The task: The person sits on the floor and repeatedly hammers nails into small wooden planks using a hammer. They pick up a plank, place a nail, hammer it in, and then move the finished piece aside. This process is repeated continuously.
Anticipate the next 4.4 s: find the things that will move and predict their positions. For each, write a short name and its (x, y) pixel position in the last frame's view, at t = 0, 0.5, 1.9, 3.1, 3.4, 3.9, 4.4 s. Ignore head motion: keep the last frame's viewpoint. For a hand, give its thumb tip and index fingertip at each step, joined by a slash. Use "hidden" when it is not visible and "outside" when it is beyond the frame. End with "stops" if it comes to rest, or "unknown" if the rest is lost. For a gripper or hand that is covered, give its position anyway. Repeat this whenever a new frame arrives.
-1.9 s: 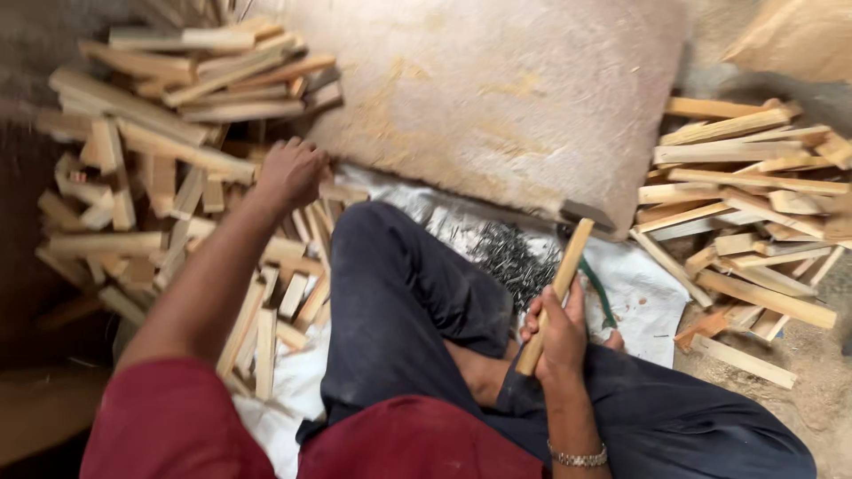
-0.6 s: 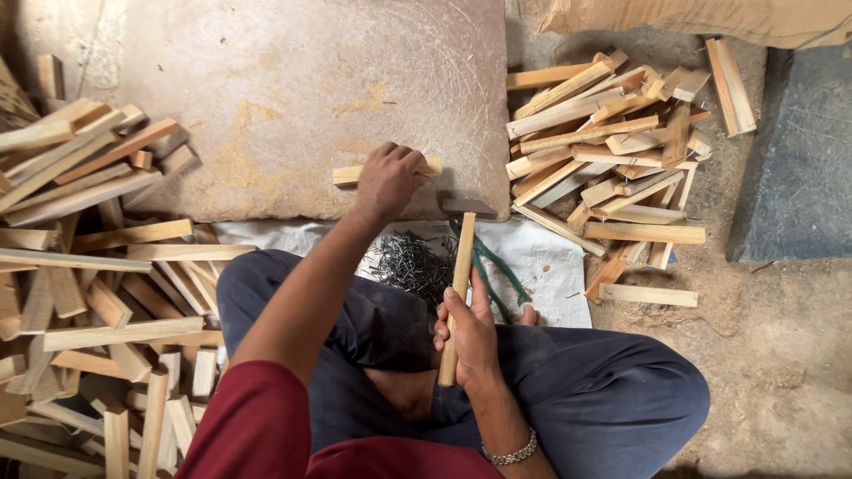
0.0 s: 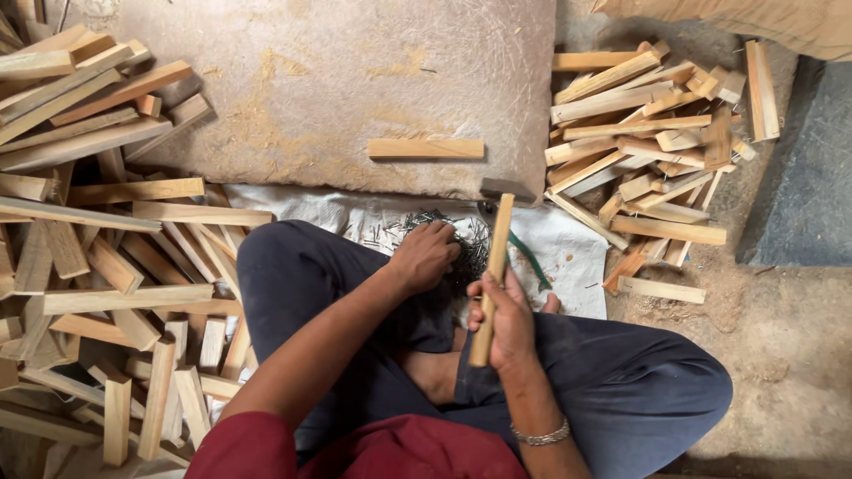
hammer with wooden handle: (495, 261) (488, 221) (509, 254) (603, 171) (497, 205) (506, 250) (506, 252)
short wooden plank: (426, 149) (426, 149) (402, 152) (412, 149) (413, 148) (475, 122) (419, 146)
left hand: (450, 270)/(449, 259) (452, 251)/(449, 247) (462, 140)/(464, 140) (452, 146)/(445, 89) (451, 143)/(449, 91) (476, 123)/(486, 104) (385, 142)/(361, 132)
right hand: (487, 274)/(486, 255) (466, 247)/(498, 214) (518, 275)/(495, 254) (521, 245)/(553, 220) (477, 250)/(492, 246) (486, 275)/(483, 287) (483, 277)/(480, 284)

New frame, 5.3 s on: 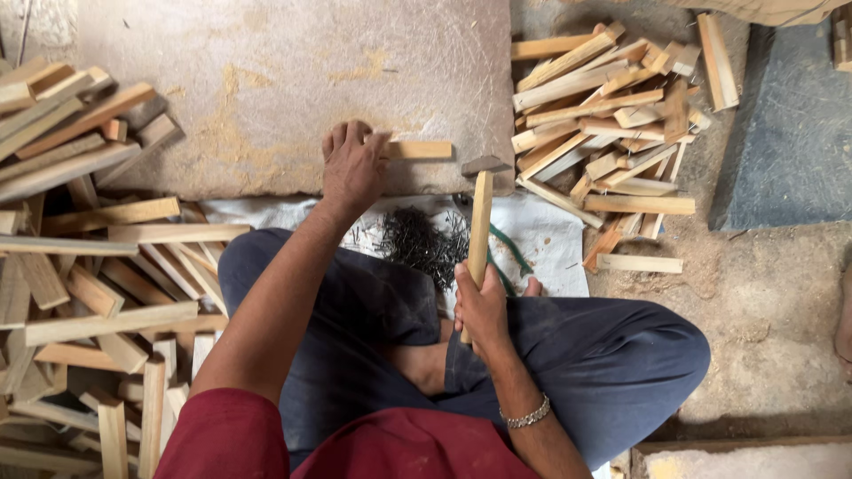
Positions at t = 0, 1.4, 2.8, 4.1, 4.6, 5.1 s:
hammer with wooden handle: (478, 239) (484, 236) (485, 234) (492, 162) (479, 222) (474, 240)
short wooden plank: (395, 150) (385, 151) (377, 149) (381, 145) (382, 145) (406, 130)
left hand: (385, 159)/(387, 136) (427, 230)/(425, 227) (438, 142)/(441, 136) (427, 146)/(417, 94) (425, 144)/(416, 94) (388, 139)/(400, 95)
right hand: (457, 267)/(459, 268) (464, 267)/(464, 267) (465, 262)/(463, 261) (470, 238)/(488, 220) (459, 266)/(463, 268) (454, 262)/(454, 276)

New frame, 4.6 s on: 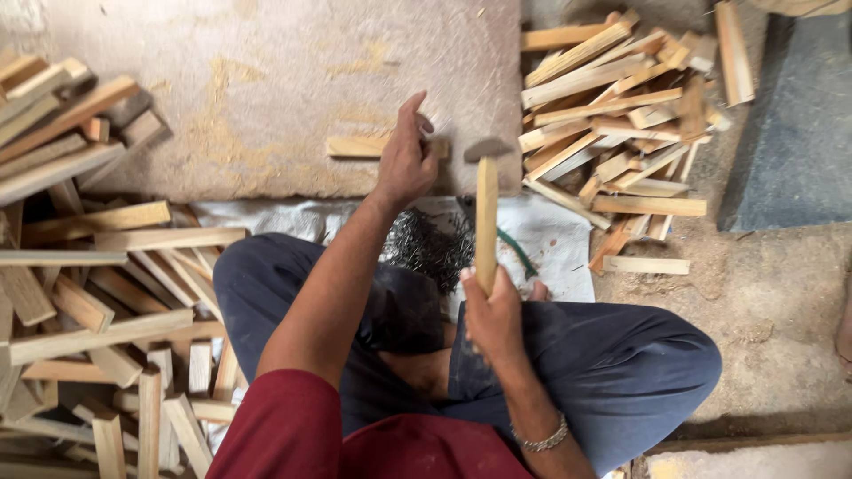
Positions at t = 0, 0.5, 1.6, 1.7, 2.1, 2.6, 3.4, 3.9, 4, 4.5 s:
hammer with wooden handle: (486, 229) (481, 249) (489, 245) (489, 245) (489, 244) (492, 252) (465, 200) (485, 240) stops
short wooden plank: (385, 146) (411, 131) hidden hidden hidden hidden hidden hidden hidden hidden
short wooden plank: (169, 238) (169, 238) (187, 229) (188, 228) (190, 150) (398, 143) (379, 139) stops
left hand: (430, 145)/(420, 93) (391, 143)/(404, 95) (202, 236)/(203, 231) (206, 231)/(207, 223) (167, 144)/(194, 136) (404, 139)/(419, 130) (435, 260)/(436, 257) (444, 264)/(441, 259) (445, 262)/(441, 258) (422, 236)/(425, 233)
right hand: (466, 276)/(470, 276) (461, 273)/(460, 286) (474, 268)/(467, 268) (474, 269)/(465, 268) (470, 270)/(468, 276) (476, 274)/(472, 288) (447, 237)/(455, 244) (468, 273)/(468, 268) stops

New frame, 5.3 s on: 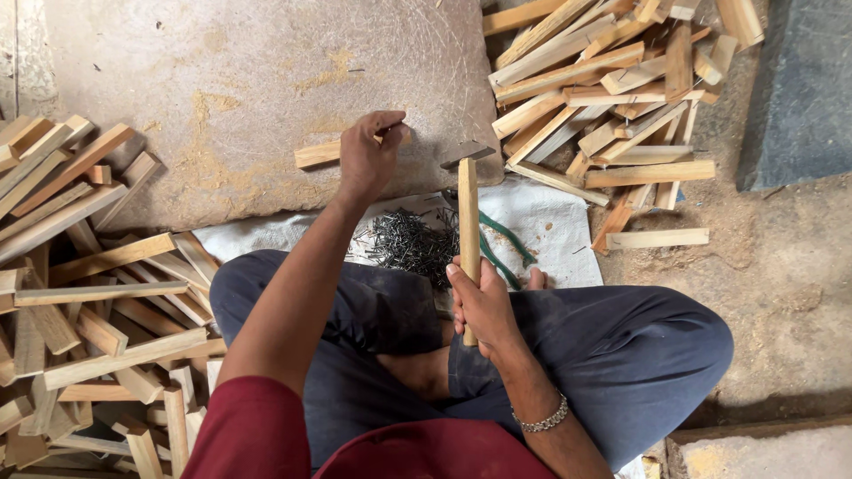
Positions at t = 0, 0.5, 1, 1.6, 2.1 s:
hammer with wooden handle: (469, 234) (468, 231) (456, 197) (456, 155) (429, 183)
left hand: (401, 128)/(401, 119) (400, 124)/(401, 123) (407, 132)/(403, 113) (396, 132)/(370, 81) (392, 136)/(374, 83)
right hand: (449, 267)/(450, 263) (448, 265)/(449, 261) (446, 249)/(453, 254) (437, 229)/(453, 212) (422, 227)/(444, 224)

